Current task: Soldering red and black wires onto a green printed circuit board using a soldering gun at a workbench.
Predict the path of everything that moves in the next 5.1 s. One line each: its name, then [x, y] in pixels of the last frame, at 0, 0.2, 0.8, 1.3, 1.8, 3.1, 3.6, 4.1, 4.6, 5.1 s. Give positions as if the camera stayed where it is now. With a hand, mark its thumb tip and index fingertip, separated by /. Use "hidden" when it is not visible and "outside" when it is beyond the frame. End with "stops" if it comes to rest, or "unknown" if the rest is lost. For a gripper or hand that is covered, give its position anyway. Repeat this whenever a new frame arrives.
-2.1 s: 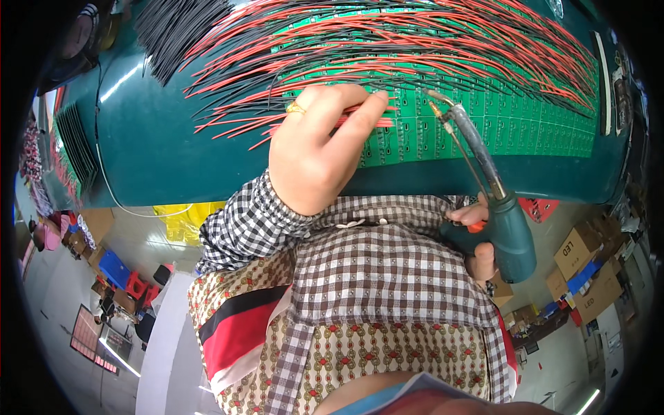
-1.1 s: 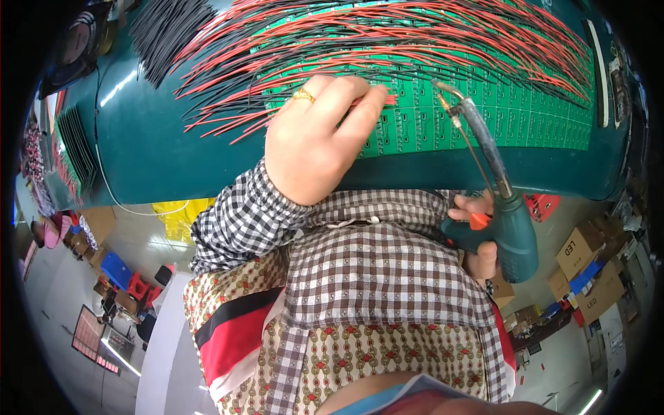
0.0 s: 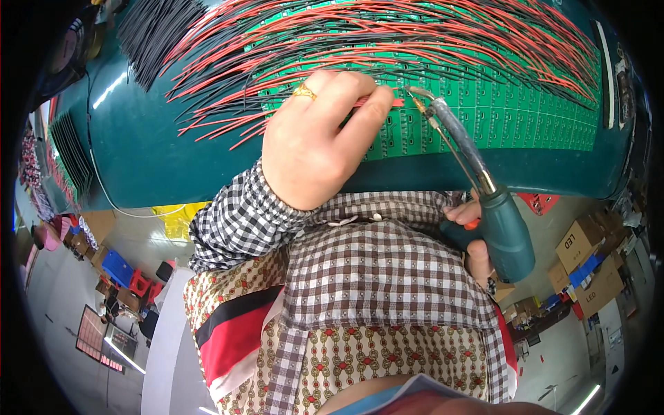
teal soldering gun: [494, 203] [492, 202] [497, 203] [512, 207] [509, 207] [494, 202] [500, 206] [506, 207] stops
bunch of red wires: [361, 103] [362, 103] [363, 102] [357, 107] [358, 98] hidden hidden [361, 102] [400, 93] [368, 98]
right hand: [473, 251]/[471, 189] [470, 251]/[472, 189] [474, 259]/[478, 191] [484, 252]/[481, 201] [483, 252]/[478, 200] [476, 253]/[475, 187] [475, 259]/[477, 188] [480, 260]/[480, 195] [480, 257]/[480, 200] [475, 257]/[478, 204]

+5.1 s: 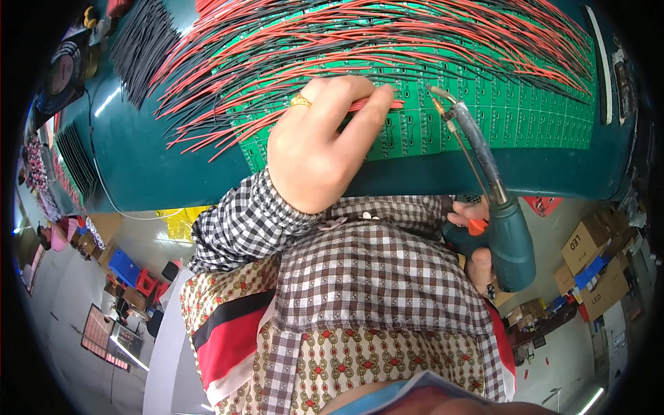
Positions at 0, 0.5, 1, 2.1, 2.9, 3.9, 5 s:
teal soldering gun: [503, 212] [493, 207] [491, 205] [500, 211] [508, 212] stops
left hand: [365, 121]/[383, 89] [359, 109]/[387, 90] [361, 109]/[393, 91] [366, 116]/[388, 90] [358, 113]/[382, 85] [369, 120]/[389, 87] [365, 107]/[396, 88]

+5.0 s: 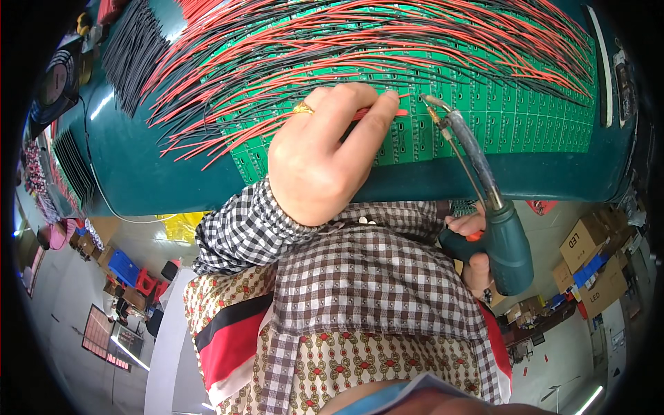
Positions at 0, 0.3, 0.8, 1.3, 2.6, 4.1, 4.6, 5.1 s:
teal soldering gun: [500, 216] [498, 213] [495, 209] [503, 217] [507, 220] [509, 217] [514, 217] [499, 211]
bunch of red wires: [362, 113] [364, 113] [362, 112] [364, 115] [370, 105] [374, 103] [371, 100] [379, 100]
left hand: [361, 114]/[392, 96] [361, 115]/[394, 95] [362, 112]/[393, 92] [371, 128]/[387, 96] [377, 119]/[397, 86] [370, 113]/[402, 92] [378, 114]/[398, 83] [380, 119]/[402, 87]

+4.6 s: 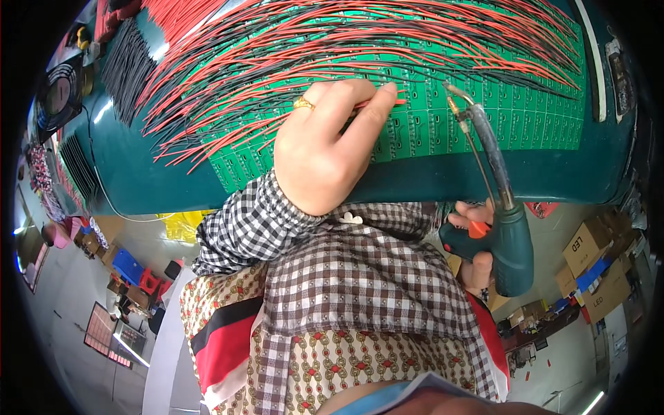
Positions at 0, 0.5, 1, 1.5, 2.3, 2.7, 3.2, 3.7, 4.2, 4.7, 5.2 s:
teal soldering gun: [508, 217] [492, 211] [492, 214] [505, 217] [507, 215] [511, 219] [501, 218] [499, 214] [496, 211] [506, 217] [515, 218]
bunch of red wires: [363, 104] [371, 104] [370, 103] [369, 101] [372, 98] [373, 99] [381, 100] stops
right hand: [480, 262]/[477, 207] [465, 257]/[468, 215] [467, 270]/[473, 197] [475, 264]/[472, 217] [478, 262]/[478, 216] [479, 266]/[483, 209] [472, 269]/[474, 204] [469, 260]/[470, 218] [471, 259]/[475, 192] [476, 263]/[477, 210] [480, 262]/[484, 214]

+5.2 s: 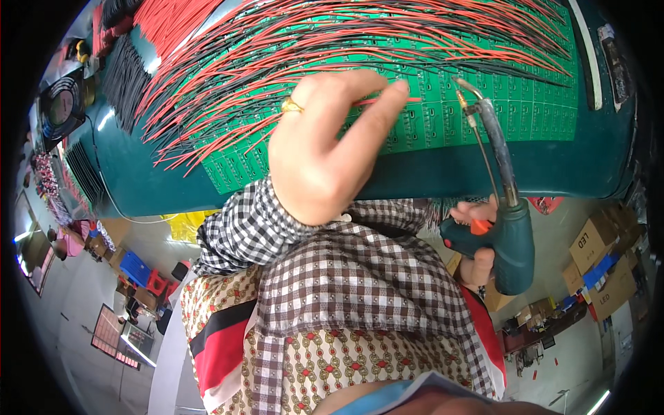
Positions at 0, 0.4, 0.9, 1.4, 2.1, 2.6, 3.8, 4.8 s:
teal soldering gun: [513, 214] [508, 214] [498, 210] [493, 204] [504, 211] [509, 216] [492, 209] [493, 208]
right hand: [477, 260]/[481, 211] [475, 260]/[481, 196] [470, 259]/[480, 191] [464, 252]/[475, 188] [475, 262]/[483, 190] [476, 259]/[481, 201] [466, 261]/[475, 193] [466, 258]/[470, 192]

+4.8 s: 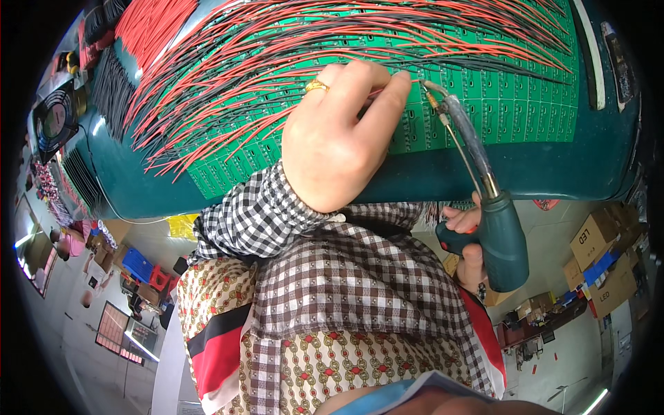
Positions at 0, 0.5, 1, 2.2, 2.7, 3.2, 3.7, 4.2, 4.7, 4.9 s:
teal soldering gun: [495, 207] [507, 214] [523, 205] [585, 201] [575, 197] [574, 150] [567, 168] [551, 212] [535, 225] [532, 215]
bunch of red wires: hidden hidden hidden outside outside outside outside [424, 88] [436, 87] [441, 82]
left hand: [372, 103]/[405, 79] [373, 103]/[406, 79] [378, 98]/[396, 72] outside outside outside outside [388, 108]/[416, 80] [398, 93]/[433, 74] [405, 87]/[440, 67]
right hand: [466, 259]/[472, 189] [475, 270]/[482, 190] [502, 254]/[500, 182] [569, 236]/[568, 172] [562, 236]/[554, 168] [572, 195]/[561, 151] [568, 207]/[554, 160] [539, 256]/[526, 188] [514, 268]/[509, 200] [511, 257]/[507, 192]

